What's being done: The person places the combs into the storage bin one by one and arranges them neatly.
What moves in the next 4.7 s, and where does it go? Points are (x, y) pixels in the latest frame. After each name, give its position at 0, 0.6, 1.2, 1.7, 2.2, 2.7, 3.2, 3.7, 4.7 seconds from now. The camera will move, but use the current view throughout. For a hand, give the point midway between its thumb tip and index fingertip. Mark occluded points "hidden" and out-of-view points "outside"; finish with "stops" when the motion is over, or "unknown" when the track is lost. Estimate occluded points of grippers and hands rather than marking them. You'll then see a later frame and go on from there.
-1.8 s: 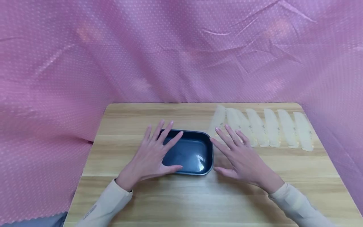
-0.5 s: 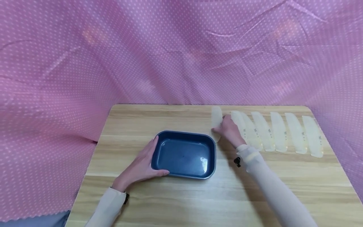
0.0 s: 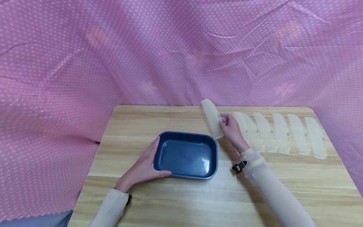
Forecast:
cream plastic comb: (213, 119) (198, 126) (187, 143) (184, 153) (182, 158) (182, 162) stops
right hand: (217, 119) (205, 125) (193, 139) (189, 147) (187, 152) (187, 156) (187, 155) (196, 138) (226, 128)

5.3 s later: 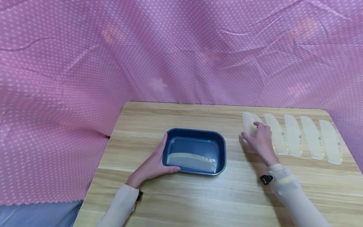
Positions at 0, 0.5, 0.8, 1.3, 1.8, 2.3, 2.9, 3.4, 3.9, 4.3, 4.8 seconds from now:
cream plastic comb: (249, 129) (249, 130) (248, 128) (241, 127) (233, 128) (220, 131) (207, 139) (198, 144) (191, 156) (189, 160) (189, 162)
right hand: (246, 128) (250, 129) (249, 128) (242, 125) (235, 125) (224, 129) (211, 136) (201, 141) (192, 149) (190, 154) (191, 156)

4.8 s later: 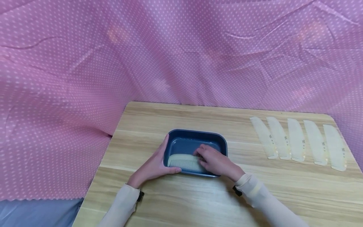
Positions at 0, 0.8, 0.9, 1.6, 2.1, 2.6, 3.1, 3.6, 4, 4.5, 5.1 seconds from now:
cream plastic comb: (265, 137) (265, 137) (265, 137) (265, 137) (265, 137) (265, 137) (258, 133) (258, 134) (258, 137) (254, 142) (242, 139)
right hand: (193, 158) (205, 139) (210, 137) (237, 128) (250, 131) (257, 131) (263, 136) (263, 138) (260, 139) (257, 136) (246, 132)

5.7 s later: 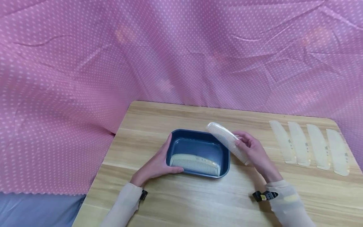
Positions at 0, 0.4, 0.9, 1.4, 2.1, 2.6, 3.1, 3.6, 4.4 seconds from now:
cream plastic comb: (229, 142) (219, 144) (208, 146) (197, 155) (194, 163) stops
right hand: (231, 137) (223, 139) (211, 142) (199, 147) (195, 155) (194, 158) (196, 151) (214, 141) (253, 134)

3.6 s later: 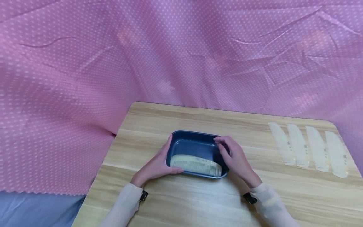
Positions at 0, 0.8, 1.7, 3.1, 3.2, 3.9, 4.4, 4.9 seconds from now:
cream plastic comb: (282, 144) (282, 144) (282, 144) (277, 140) (275, 140) (265, 143) (253, 142) (239, 144)
right hand: (214, 142) (252, 136) (274, 142) (280, 144) (278, 143) (268, 140) (255, 139) (242, 139)

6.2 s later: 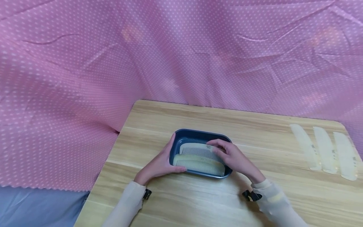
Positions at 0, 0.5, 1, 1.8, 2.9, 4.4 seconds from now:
cream plastic comb: (203, 154) (198, 161) (196, 163) (199, 164) stops
right hand: (207, 146) (200, 152) (200, 157) (205, 147) (258, 134) (304, 146)

